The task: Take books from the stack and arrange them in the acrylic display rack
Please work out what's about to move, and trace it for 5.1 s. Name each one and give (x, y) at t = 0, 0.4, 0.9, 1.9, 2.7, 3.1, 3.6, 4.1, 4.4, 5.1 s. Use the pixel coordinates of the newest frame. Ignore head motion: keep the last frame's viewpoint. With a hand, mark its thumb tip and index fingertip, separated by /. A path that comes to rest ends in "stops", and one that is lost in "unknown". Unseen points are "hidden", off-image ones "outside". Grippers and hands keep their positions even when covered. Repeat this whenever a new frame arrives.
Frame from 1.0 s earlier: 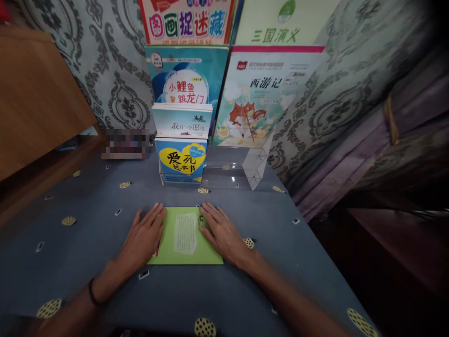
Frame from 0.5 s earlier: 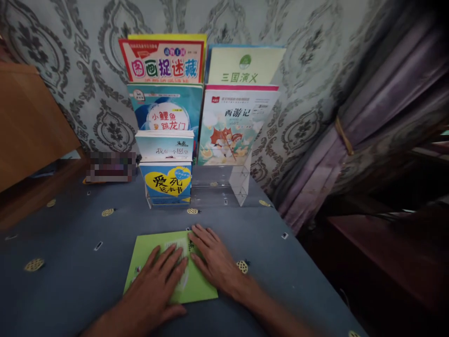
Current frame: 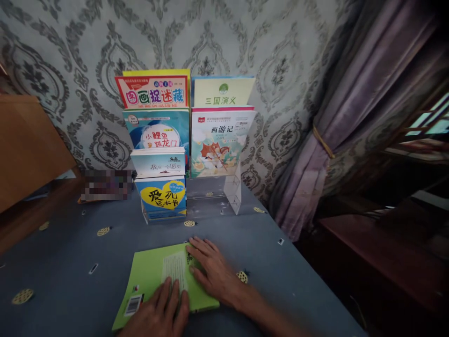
green-backed book with guitar-playing boy cover: (166, 284) (166, 277) (168, 271) (165, 273) (169, 277) (168, 286) stops
left hand: (179, 309)/(184, 293) (170, 298)/(180, 290) (168, 299)/(174, 285) (150, 300)/(143, 308) (150, 275)/(154, 273) (137, 277)/(136, 280) (149, 238)/(157, 232) (145, 235)/(151, 235) (145, 236)/(151, 234) (176, 264)/(184, 248)
right hand: (193, 269)/(184, 249) (200, 256)/(185, 265) (186, 295)/(179, 282) (183, 291)/(179, 278) (199, 254)/(189, 269) (196, 250)/(194, 255) (136, 310)/(132, 298) (143, 276)/(146, 247) (164, 267)/(164, 241) (188, 243)/(179, 231)

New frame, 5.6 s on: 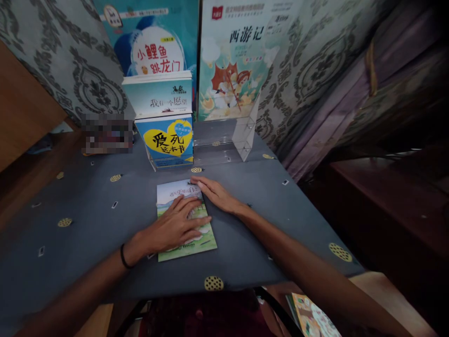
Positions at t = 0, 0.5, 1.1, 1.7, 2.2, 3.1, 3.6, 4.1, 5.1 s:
green-backed book with guitar-playing boy cover: (184, 218) (184, 218) (184, 218) (184, 218) (183, 217) (185, 204) (189, 198) (185, 219) (179, 191)
left hand: (200, 233)/(211, 220) (208, 266)/(220, 251) (166, 205)/(173, 199) (165, 207)/(164, 191) (160, 196)/(150, 183) (171, 200)/(174, 187) unknown
right hand: (198, 184)/(188, 178) (196, 187)/(187, 181) (148, 292)/(140, 260) (201, 256)/(188, 232) (203, 256)/(189, 232) unknown

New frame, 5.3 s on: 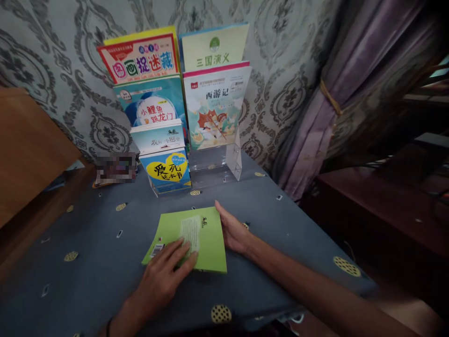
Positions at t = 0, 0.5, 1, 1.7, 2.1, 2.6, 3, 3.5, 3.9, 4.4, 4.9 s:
green-backed book with guitar-playing boy cover: (188, 239) (193, 241) (194, 241) (189, 240) (188, 243) (188, 245) (189, 252) (193, 223) (192, 214) (190, 215) (196, 177)
left hand: (178, 263)/(196, 254) (179, 240)/(181, 221) (179, 235)/(174, 214) (224, 250)/(221, 213) (225, 263)/(228, 228) (204, 301)/(209, 253) (180, 266)/(187, 242) (176, 246)/(184, 239) (182, 220)/(187, 215) (180, 224)/(178, 220) (182, 190)/(177, 191)
right hand: (210, 202)/(193, 216) (201, 215)/(196, 219) (210, 204)/(193, 216) (216, 200)/(192, 212) (212, 202)/(192, 216) (212, 202)/(194, 212) (213, 200)/(193, 215) (211, 230)/(196, 207) (210, 217)/(208, 216) (212, 219)/(208, 218) (225, 179)/(221, 180)

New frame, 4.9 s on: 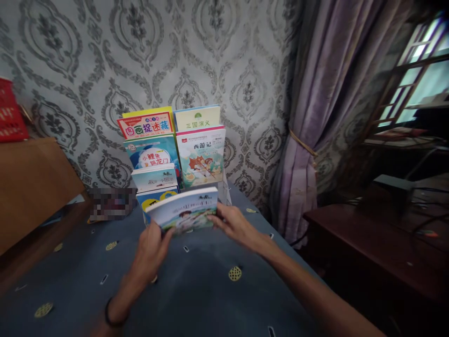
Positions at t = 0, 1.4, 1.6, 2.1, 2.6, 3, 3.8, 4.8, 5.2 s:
green-backed book with guitar-playing boy cover: (184, 213) (210, 172) (210, 176) (209, 180) (207, 177) (207, 177) (207, 179) (209, 180) (210, 181)
left hand: (170, 226)/(167, 227) (190, 180)/(189, 168) (190, 184)/(190, 170) (190, 190)/(189, 173) (194, 190)/(188, 173) (194, 191)/(190, 176) (194, 192)/(193, 182) (199, 191)/(192, 178) (197, 189)/(193, 178)
right hand: (209, 216)/(206, 217) (221, 176)/(221, 175) (221, 179)/(221, 178) (223, 177)/(226, 170) (221, 179)/(220, 176) (223, 179)/(220, 174) stops

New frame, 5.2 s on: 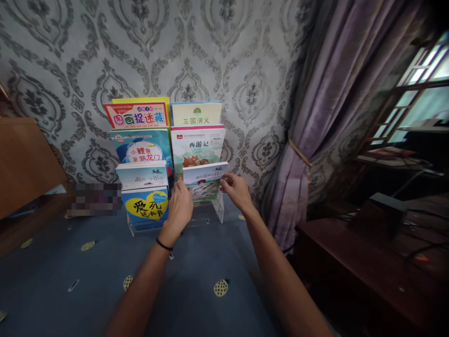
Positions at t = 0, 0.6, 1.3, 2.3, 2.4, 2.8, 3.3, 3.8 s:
left hand: (188, 190)/(186, 179) (182, 183)/(185, 179) (184, 182)/(188, 177) (187, 193)/(182, 176) (187, 198)/(183, 180) (158, 229)/(164, 222) (100, 223)/(104, 219) (99, 210)/(105, 202)
right hand: (220, 180)/(218, 177) (217, 179)/(218, 181) (221, 179)/(219, 182) (225, 177)/(223, 169) (230, 171)/(228, 165) (194, 184)/(196, 197) (132, 287)/(136, 293) (135, 281)/(137, 290)

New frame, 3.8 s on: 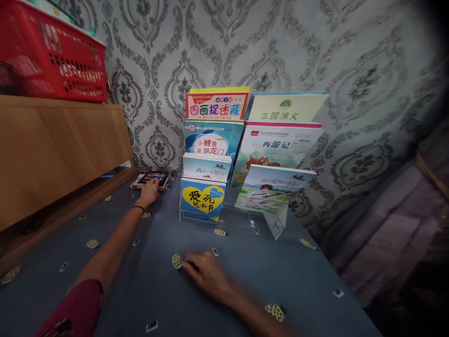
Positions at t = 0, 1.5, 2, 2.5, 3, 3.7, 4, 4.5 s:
black book with colorful cover: (152, 180) (151, 180) (152, 181) (152, 190) (153, 216) (152, 224) (154, 236) (177, 268)
left hand: (155, 188)/(159, 183) (159, 188)/(160, 184) (153, 187)/(158, 182) (158, 199)/(158, 194) (172, 222)/(164, 222) (155, 208)/(156, 202) (156, 218)/(155, 208) (176, 240)/(170, 233)
right hand: (183, 263)/(182, 271) (183, 263)/(184, 272) (183, 263)/(184, 273) (183, 263)/(184, 272) (183, 262)/(184, 271) (182, 263)/(183, 272) (182, 262)/(183, 272) (185, 259)/(179, 259)

